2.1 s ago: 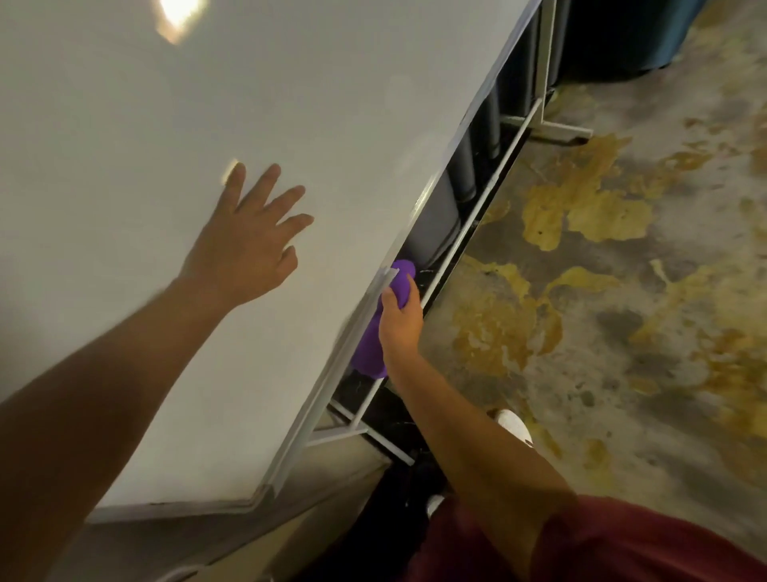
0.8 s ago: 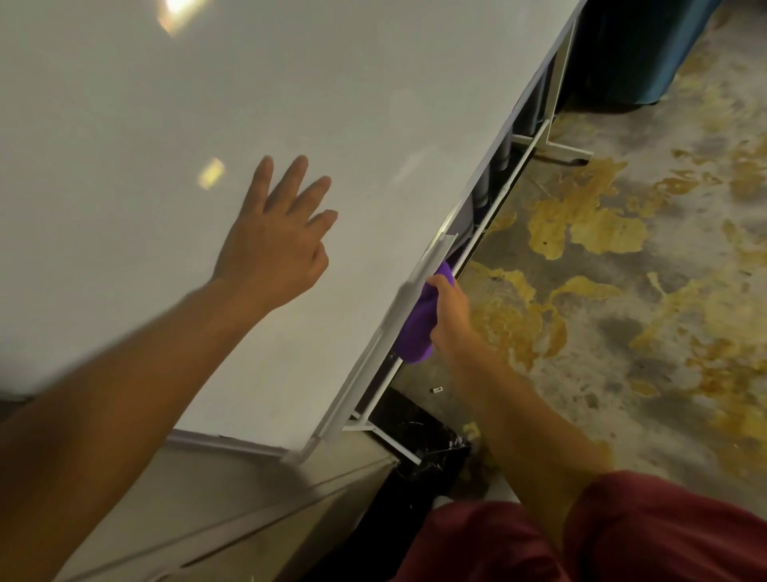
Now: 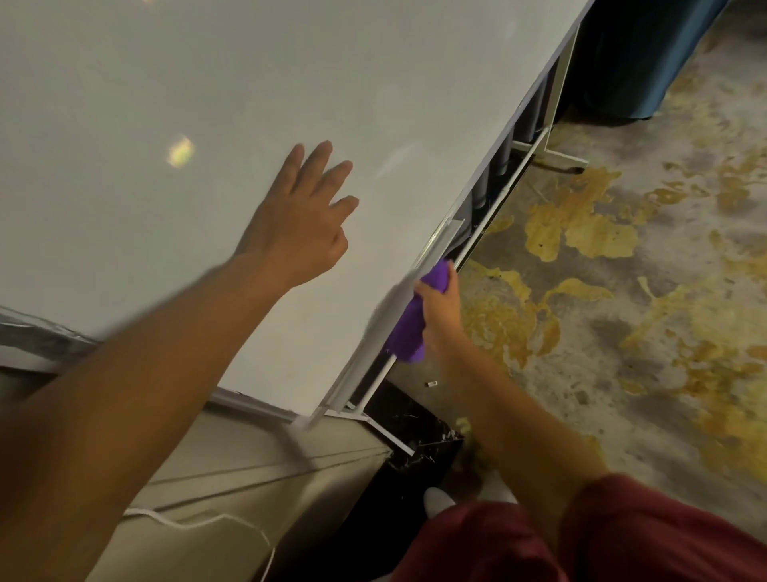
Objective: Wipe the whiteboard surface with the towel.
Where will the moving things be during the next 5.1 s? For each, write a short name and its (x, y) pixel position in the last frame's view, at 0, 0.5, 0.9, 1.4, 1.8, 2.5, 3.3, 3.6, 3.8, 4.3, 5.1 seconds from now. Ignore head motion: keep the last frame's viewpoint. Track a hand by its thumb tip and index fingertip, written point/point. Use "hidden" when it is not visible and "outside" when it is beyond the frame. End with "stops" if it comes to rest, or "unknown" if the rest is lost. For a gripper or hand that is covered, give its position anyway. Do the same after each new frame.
purple towel: (416, 314) (445, 253) (398, 332) (347, 424) (455, 238) (431, 250) (374, 328) (432, 227) (434, 217) (413, 276) (439, 245)
left hand: (344, 223)/(350, 183) (345, 219)/(353, 182) (343, 222)/(350, 189) (319, 252)/(325, 208) (319, 200)/(324, 149) (317, 203)/(310, 162) (306, 235)/(307, 195) (305, 228)/(305, 196) (306, 225)/(303, 196) (306, 230)/(302, 195) (309, 226)/(305, 187)
right hand: (410, 285)/(442, 264) (439, 231)/(464, 220) (392, 303)/(416, 288) (339, 388)/(360, 369) (439, 223)/(467, 192) (403, 297)/(396, 270) (336, 361)/(343, 342) (403, 248)/(417, 215) (409, 241)/(416, 207) (365, 298)/(383, 298) (413, 253)/(421, 256)

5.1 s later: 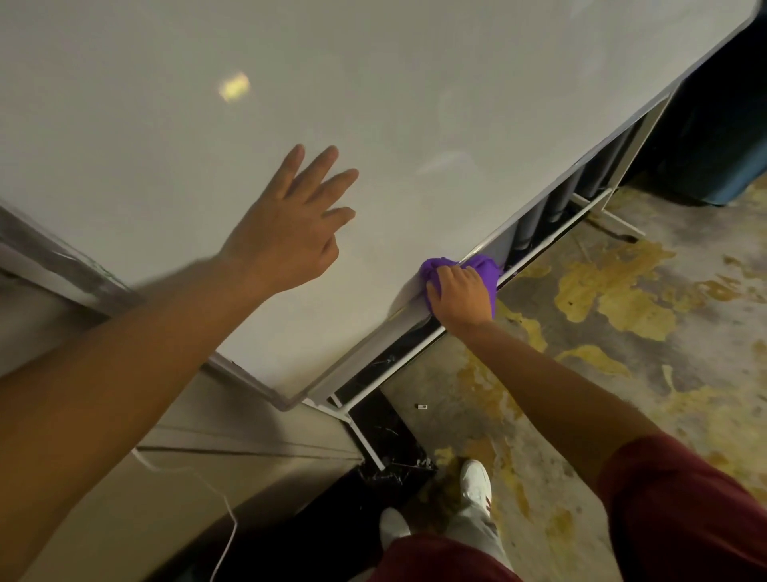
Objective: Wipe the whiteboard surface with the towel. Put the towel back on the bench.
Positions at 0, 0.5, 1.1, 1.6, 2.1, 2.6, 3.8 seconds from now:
purple towel: (460, 278) (382, 343) (355, 360) (439, 296) (529, 239) outside outside
left hand: (339, 230)/(347, 193) (339, 238)/(349, 195) (347, 235)/(354, 195) (355, 227)/(355, 198) (507, 202)/(497, 209) outside outside
right hand: (432, 279)/(440, 284) (339, 377)/(340, 355) (347, 301)/(341, 314) (441, 266)/(437, 274) (559, 177)/(540, 188) outside outside

